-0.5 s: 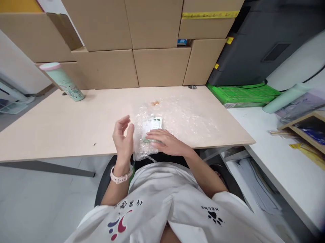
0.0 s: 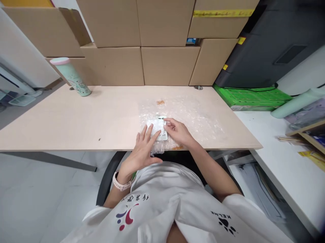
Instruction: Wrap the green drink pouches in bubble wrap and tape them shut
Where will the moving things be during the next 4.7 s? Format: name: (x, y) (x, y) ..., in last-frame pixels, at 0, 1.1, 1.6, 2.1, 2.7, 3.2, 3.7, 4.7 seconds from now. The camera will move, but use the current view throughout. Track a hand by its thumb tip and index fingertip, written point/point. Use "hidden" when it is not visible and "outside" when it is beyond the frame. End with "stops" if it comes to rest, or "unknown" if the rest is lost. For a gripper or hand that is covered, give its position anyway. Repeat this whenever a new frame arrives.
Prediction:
green and white drink pouch: (157, 129) (145, 125) (142, 127) (139, 127) (141, 123) (160, 121) (161, 122) (182, 121)
bubble wrap sheet with orange tape: (178, 124) (175, 119) (175, 119) (176, 119) (178, 118) (188, 118) (189, 120) (187, 116)
left hand: (163, 157)/(161, 131) (126, 135)/(125, 125) (125, 134)/(125, 129) (124, 134)/(125, 129) (144, 123)/(141, 116) (177, 135)/(179, 135) (147, 124)/(147, 117) (197, 149)/(201, 134)
right hand: (164, 126)/(162, 120) (150, 116)/(147, 114) (149, 119)/(144, 122) (147, 125)/(140, 127) (148, 139)/(147, 129) (180, 127)/(174, 123) (165, 134)/(163, 123) (190, 123)/(187, 119)

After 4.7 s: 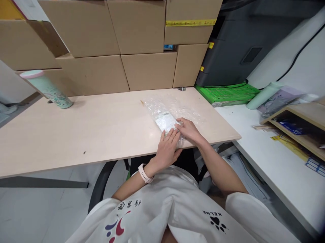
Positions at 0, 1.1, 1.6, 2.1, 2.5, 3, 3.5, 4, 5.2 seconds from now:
green and white drink pouch: (167, 124) (160, 135) (162, 131) (177, 134) (188, 130) (188, 134) (192, 137) (191, 149) (175, 130)
bubble wrap sheet with orange tape: (172, 118) (176, 130) (177, 128) (184, 128) (188, 126) (190, 127) (188, 130) (183, 138) (176, 133)
left hand: (183, 149)/(184, 134) (166, 161)/(170, 148) (173, 154)/(174, 147) (175, 136)/(173, 120) (208, 145)/(201, 123) (192, 132)/(191, 118) (209, 152)/(214, 130) (180, 140)/(184, 126) (161, 125)/(165, 125)
right hand: (176, 125)/(173, 121) (171, 138)/(163, 134) (170, 141)/(165, 135) (177, 145)/(178, 130) (198, 146)/(191, 147) (209, 149)/(196, 141) (195, 150)/(186, 140) (198, 159)/(191, 149) (182, 141)/(183, 133)

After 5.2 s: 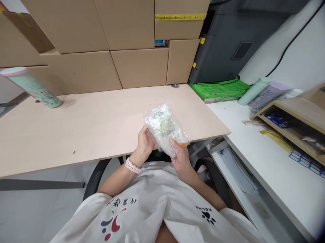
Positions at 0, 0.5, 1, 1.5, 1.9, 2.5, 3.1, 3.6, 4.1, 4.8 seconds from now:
green and white drink pouch: (165, 127) (159, 120) (159, 117) (158, 121) (151, 124) (155, 124) (142, 118) (141, 122) (146, 124) (135, 127)
bubble wrap sheet with orange tape: (166, 130) (159, 122) (159, 119) (159, 123) (154, 110) (170, 118) (163, 118) (166, 119) (163, 120) (161, 121)
left hand: (151, 122)/(156, 123) (156, 119)/(145, 102) (161, 126)/(163, 113) (161, 146)/(156, 126) (157, 136)/(156, 129) (171, 147)/(173, 140) (151, 137)/(147, 132) (157, 147)/(159, 128) (110, 137)/(105, 133) (111, 141)/(110, 131)
right hand: (171, 138)/(173, 130) (166, 135)/(168, 119) (162, 132)/(159, 121) (171, 128)/(169, 120) (141, 127)/(137, 125) (198, 127)/(197, 119) (173, 132)/(167, 123) (186, 123)/(182, 123) (163, 122)/(161, 116) (140, 124)/(138, 123)

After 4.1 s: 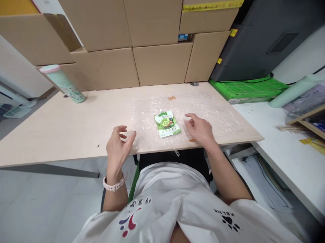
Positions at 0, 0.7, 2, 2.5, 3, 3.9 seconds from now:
green and white drink pouch: (167, 124) (155, 126) (147, 133) (155, 128) (173, 129) (175, 127)
bubble wrap sheet with orange tape: (185, 120) (182, 121) (181, 123) (189, 121) (195, 118) (192, 117)
left hand: (133, 134)/(128, 130) (131, 138)/(132, 128) (137, 134)/(129, 126) (151, 125)/(146, 116) (194, 137)/(198, 134) (163, 135)/(164, 122)
right hand: (185, 122)/(183, 116) (161, 123)/(159, 122) (151, 142)/(145, 139) (157, 147)/(152, 137) (194, 145)/(188, 151) (186, 125)/(177, 122)

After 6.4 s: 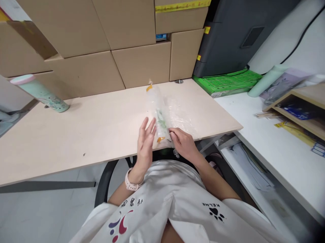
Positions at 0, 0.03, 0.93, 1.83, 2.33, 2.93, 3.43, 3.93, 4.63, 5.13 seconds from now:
green and white drink pouch: (161, 123) (165, 123) (183, 123) (187, 139) (188, 142) (185, 134) (165, 126) (161, 120) stops
bubble wrap sheet with orange tape: (168, 118) (170, 117) (180, 116) (184, 125) (175, 124) (185, 136) (165, 126) (161, 121) stops
left hand: (153, 135)/(146, 117) (156, 134)/(150, 115) (190, 146)/(198, 128) (192, 162)/(200, 153) (167, 146)/(178, 109) (174, 132)/(180, 116) (161, 130)/(150, 113) (170, 132)/(167, 116) (172, 135)/(166, 116) (169, 136)/(159, 115)
right hand: (171, 133)/(165, 133) (173, 133)/(167, 133) (205, 134)/(199, 134) (195, 146)/(187, 144) (202, 152)/(194, 149) (197, 146)/(191, 141) (172, 133)/(183, 120) (165, 118)/(168, 109) (167, 119)/(169, 110) (178, 113)/(172, 111)

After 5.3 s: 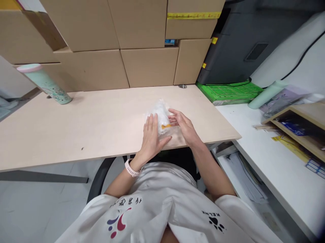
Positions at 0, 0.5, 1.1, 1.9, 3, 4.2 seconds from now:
green and white drink pouch: (161, 119) (149, 128) (150, 128) (152, 128) (151, 129) (155, 134)
bubble wrap sheet with orange tape: (161, 119) (162, 117) (160, 118) (172, 121) (163, 122) (178, 122)
left hand: (169, 136)/(156, 113) (146, 133)/(139, 123) (145, 135)/(131, 120) (163, 138)/(162, 132) (121, 135)/(123, 134) (141, 141)/(136, 128)
right hand: (178, 112)/(167, 110) (151, 131)/(148, 125) (153, 127)/(147, 116) (172, 127)/(166, 119) (152, 120)/(161, 118) (159, 146)/(165, 150)

